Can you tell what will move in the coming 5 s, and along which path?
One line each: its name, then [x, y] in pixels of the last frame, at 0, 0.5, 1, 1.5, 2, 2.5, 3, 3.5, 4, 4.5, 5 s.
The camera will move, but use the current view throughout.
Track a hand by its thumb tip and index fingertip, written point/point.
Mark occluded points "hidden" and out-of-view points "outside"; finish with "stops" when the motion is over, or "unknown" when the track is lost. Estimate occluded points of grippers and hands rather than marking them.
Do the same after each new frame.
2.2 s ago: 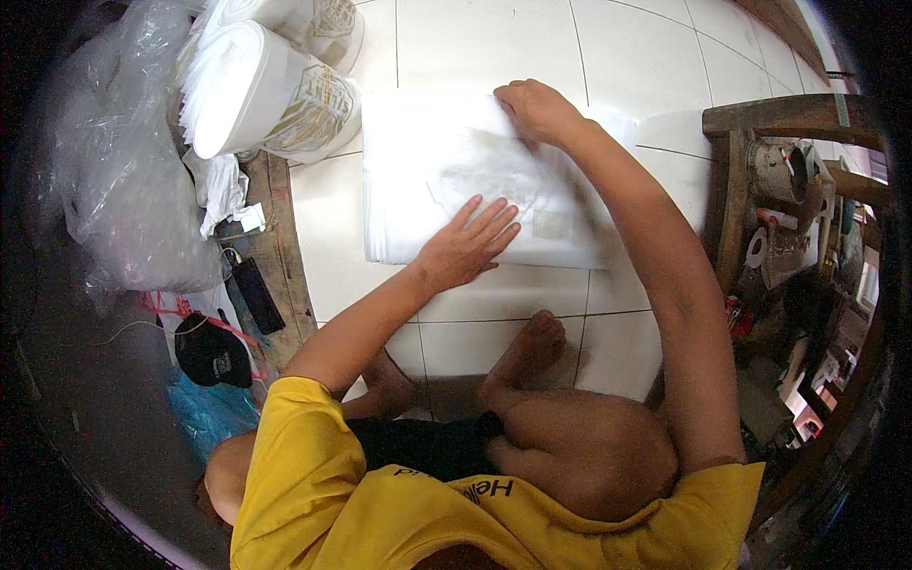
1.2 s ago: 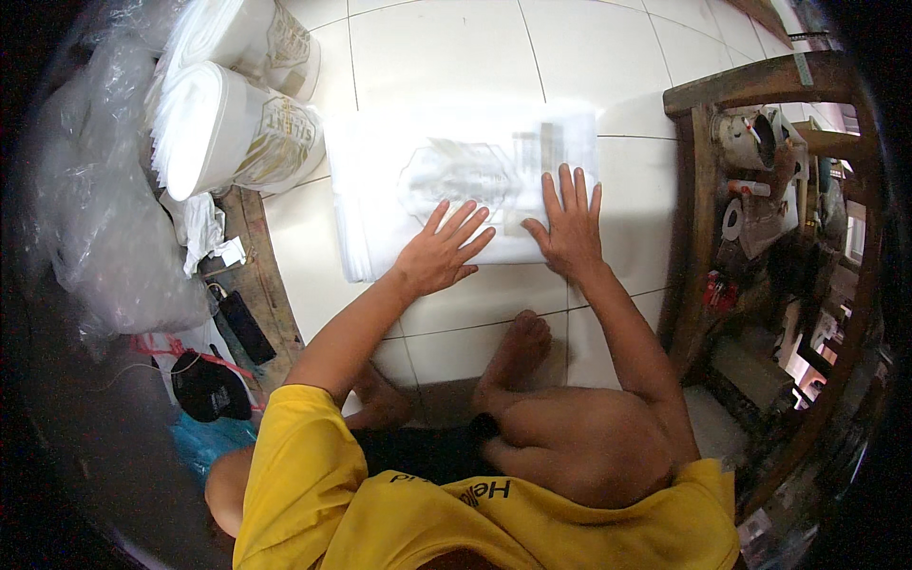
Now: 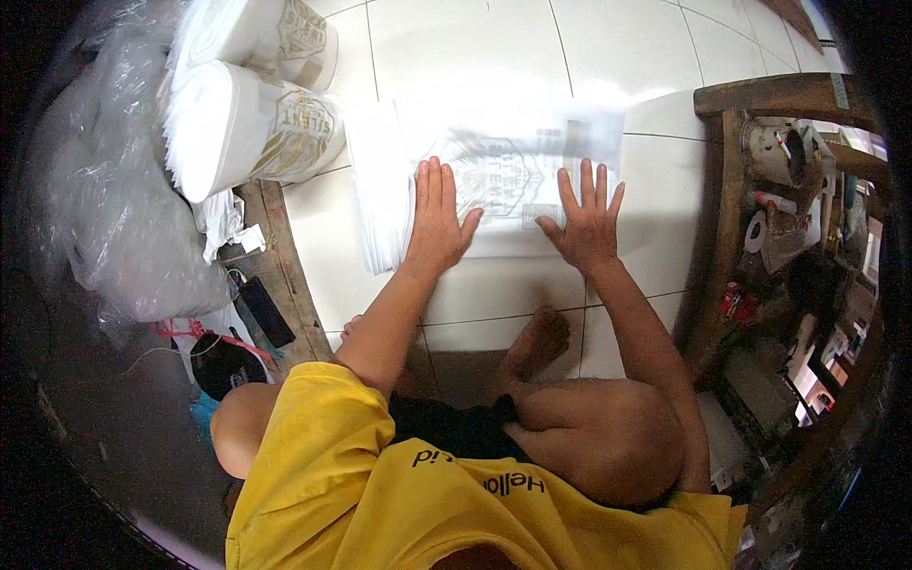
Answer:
left hand: [477, 214]/[444, 169] [479, 211]/[445, 168] [535, 159]/[501, 110] [476, 140]/[429, 109] [513, 145]/[479, 105] [496, 126]/[444, 98] [475, 167]/[428, 133] [500, 180]/[484, 136] [432, 313]/[421, 290] unknown
right hand: [539, 220]/[565, 173] [526, 158]/[546, 104] [525, 162]/[539, 110] [526, 160]/[541, 108] [527, 162]/[540, 111] [530, 157]/[542, 105] [531, 159]/[545, 108] [524, 141]/[536, 91] [459, 233]/[488, 203] unknown

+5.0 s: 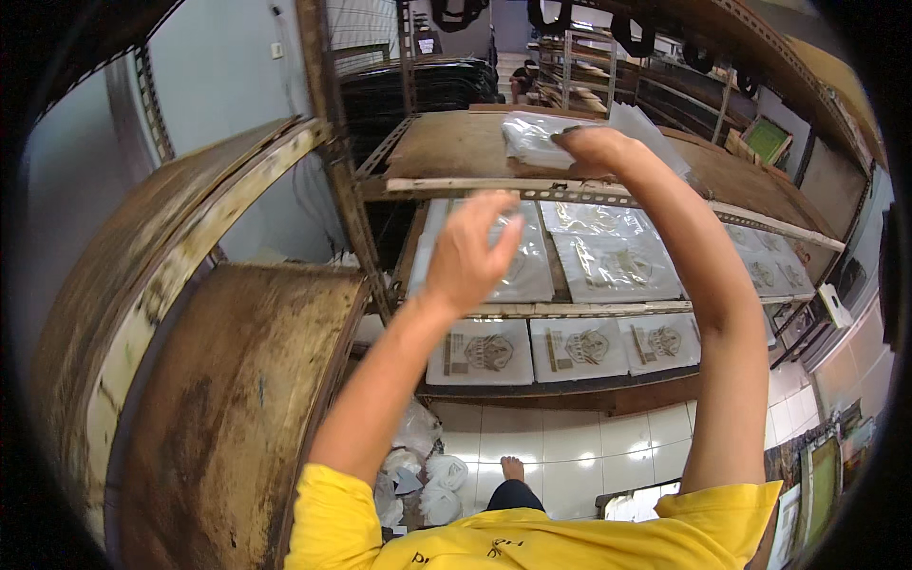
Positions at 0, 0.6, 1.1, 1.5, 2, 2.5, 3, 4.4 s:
stack of white plastic bags with gold logo: [553, 140] [564, 128] [564, 131] [669, 199] [529, 518] [493, 534] outside [541, 568]
left hand: [522, 231]/[514, 206] [530, 164]/[533, 149] [538, 133]/[546, 118] [514, 135]/[505, 103] [506, 452]/[513, 432] [486, 514]/[492, 506] [487, 556]/[491, 551] [490, 563]/[508, 552]
right hand: [577, 168]/[565, 147] [562, 161]/[545, 155] [577, 140]/[567, 129] [702, 102]/[696, 86] [634, 467]/[645, 434] [518, 543]/[538, 502] [518, 555]/[514, 550] [601, 569]/[618, 569]

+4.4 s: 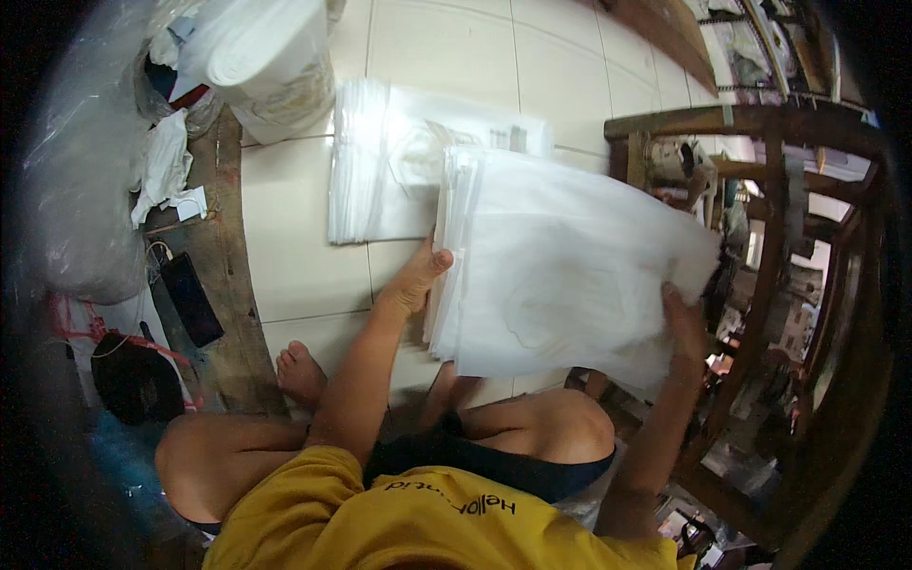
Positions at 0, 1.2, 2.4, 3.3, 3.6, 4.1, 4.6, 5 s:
stack of white plastic bags with gold logo: [559, 268] [482, 326] [485, 326] [477, 318] [477, 315] [469, 313] [468, 318] [458, 303]
left hand: [433, 257]/[450, 227] [452, 340]/[400, 289] [457, 261]/[429, 234] [457, 326]/[415, 304] [462, 329]/[425, 303] [455, 330]/[427, 300] [465, 327]/[435, 302] [475, 329]/[428, 295]
right hand: [663, 284]/[675, 289] [555, 316]/[551, 318] [542, 319]/[551, 310] [527, 332]/[537, 311] [477, 335]/[508, 304] [511, 319]/[529, 296] [497, 337]/[513, 321] [450, 378]/[468, 336]

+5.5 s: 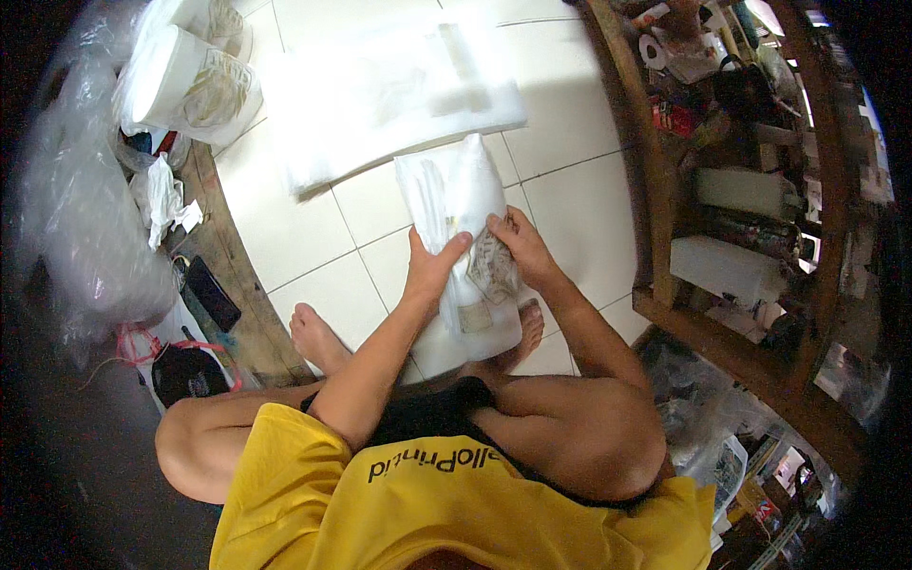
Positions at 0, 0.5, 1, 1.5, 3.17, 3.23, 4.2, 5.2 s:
stack of white plastic bags with gold logo: [465, 235] [466, 229] [471, 229] [482, 200] [535, 217] [536, 215] [503, 189] [453, 161]
left hand: [470, 236]/[433, 218] [477, 230]/[425, 214] [479, 239]/[423, 211] [492, 242]/[422, 205] [514, 279]/[512, 223] [513, 279]/[513, 221] [497, 262]/[494, 204] [467, 225]/[470, 168]
right hand: [483, 227]/[496, 203] [470, 282]/[514, 226] [477, 273]/[523, 220] [490, 277]/[536, 213] [504, 503]/[495, 430] [503, 500]/[493, 426] [517, 281]/[574, 192] [441, 195]/[489, 98]

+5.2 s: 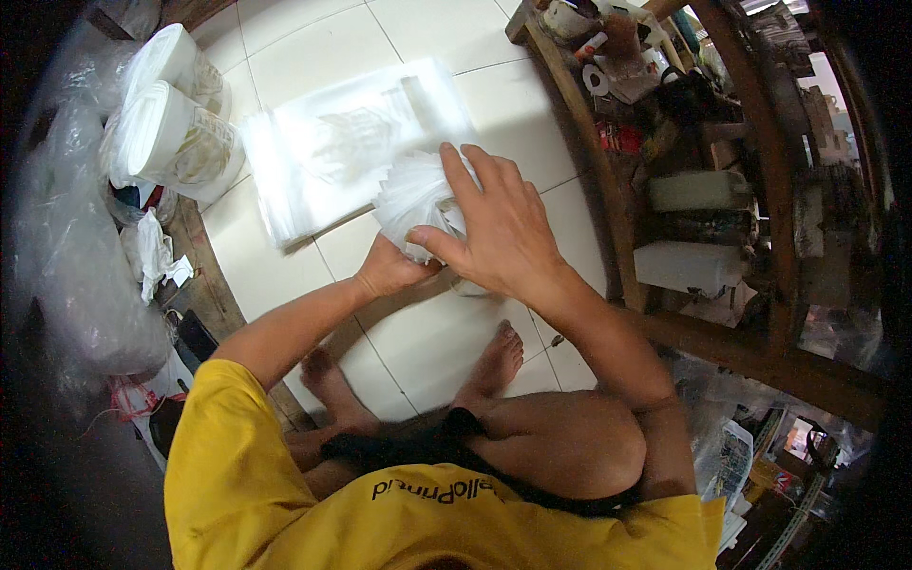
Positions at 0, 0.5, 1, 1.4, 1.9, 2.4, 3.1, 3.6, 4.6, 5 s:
stack of white plastic bags with gold logo: [428, 207] [435, 204] [471, 222] [469, 223] [492, 225] [498, 226] [474, 229] [497, 225] [460, 277] [454, 265]
left hand: [445, 264]/[442, 212] [434, 268]/[452, 220] [454, 281]/[455, 188] [445, 291]/[455, 190] [452, 263]/[441, 188] [451, 263]/[445, 183] [452, 276]/[454, 189] [449, 259]/[446, 188] [438, 285]/[388, 227] [422, 278]/[408, 255]
right hand: [420, 238]/[453, 148] [425, 230]/[465, 148] [473, 240]/[515, 146] [452, 256]/[514, 158] [477, 222]/[525, 125] [496, 190]/[553, 93] [499, 252]/[564, 166] [485, 304]/[514, 254] [508, 269]/[535, 257] [452, 301]/[474, 245]

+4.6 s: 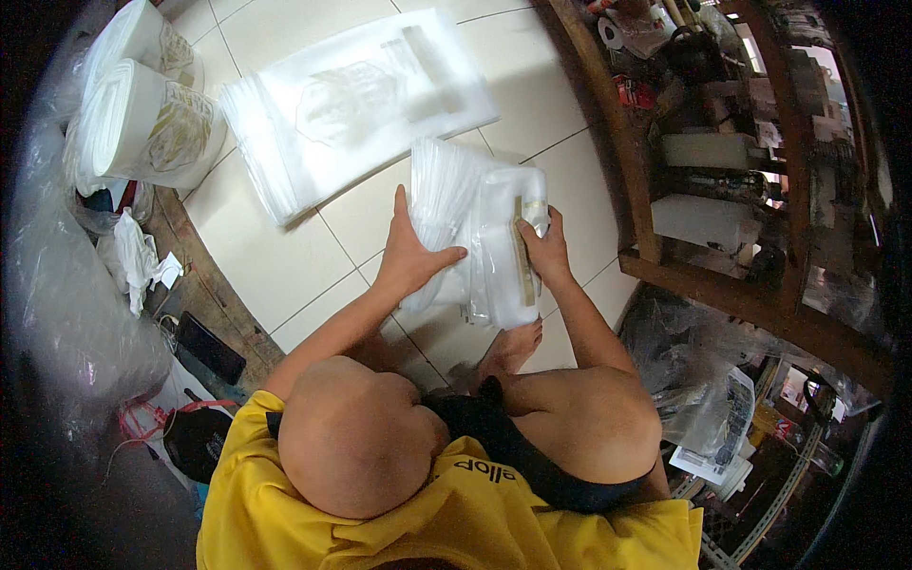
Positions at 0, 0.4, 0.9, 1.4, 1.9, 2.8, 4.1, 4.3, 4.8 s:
left hand: [455, 246]/[393, 188] [436, 239]/[415, 216] [434, 242]/[413, 214] [406, 247]/[388, 217] [405, 248]/[388, 220] [410, 244]/[377, 223] [401, 245]/[376, 225] [395, 250]/[361, 226] [562, 286]/[563, 246]
right hand: [520, 223]/[544, 209] [466, 260]/[487, 200] [527, 242]/[560, 189] [458, 268]/[451, 236] [548, 228]/[549, 193] [531, 172]/[536, 145] [517, 262]/[542, 223] [515, 264]/[537, 224] [514, 260]/[527, 225]

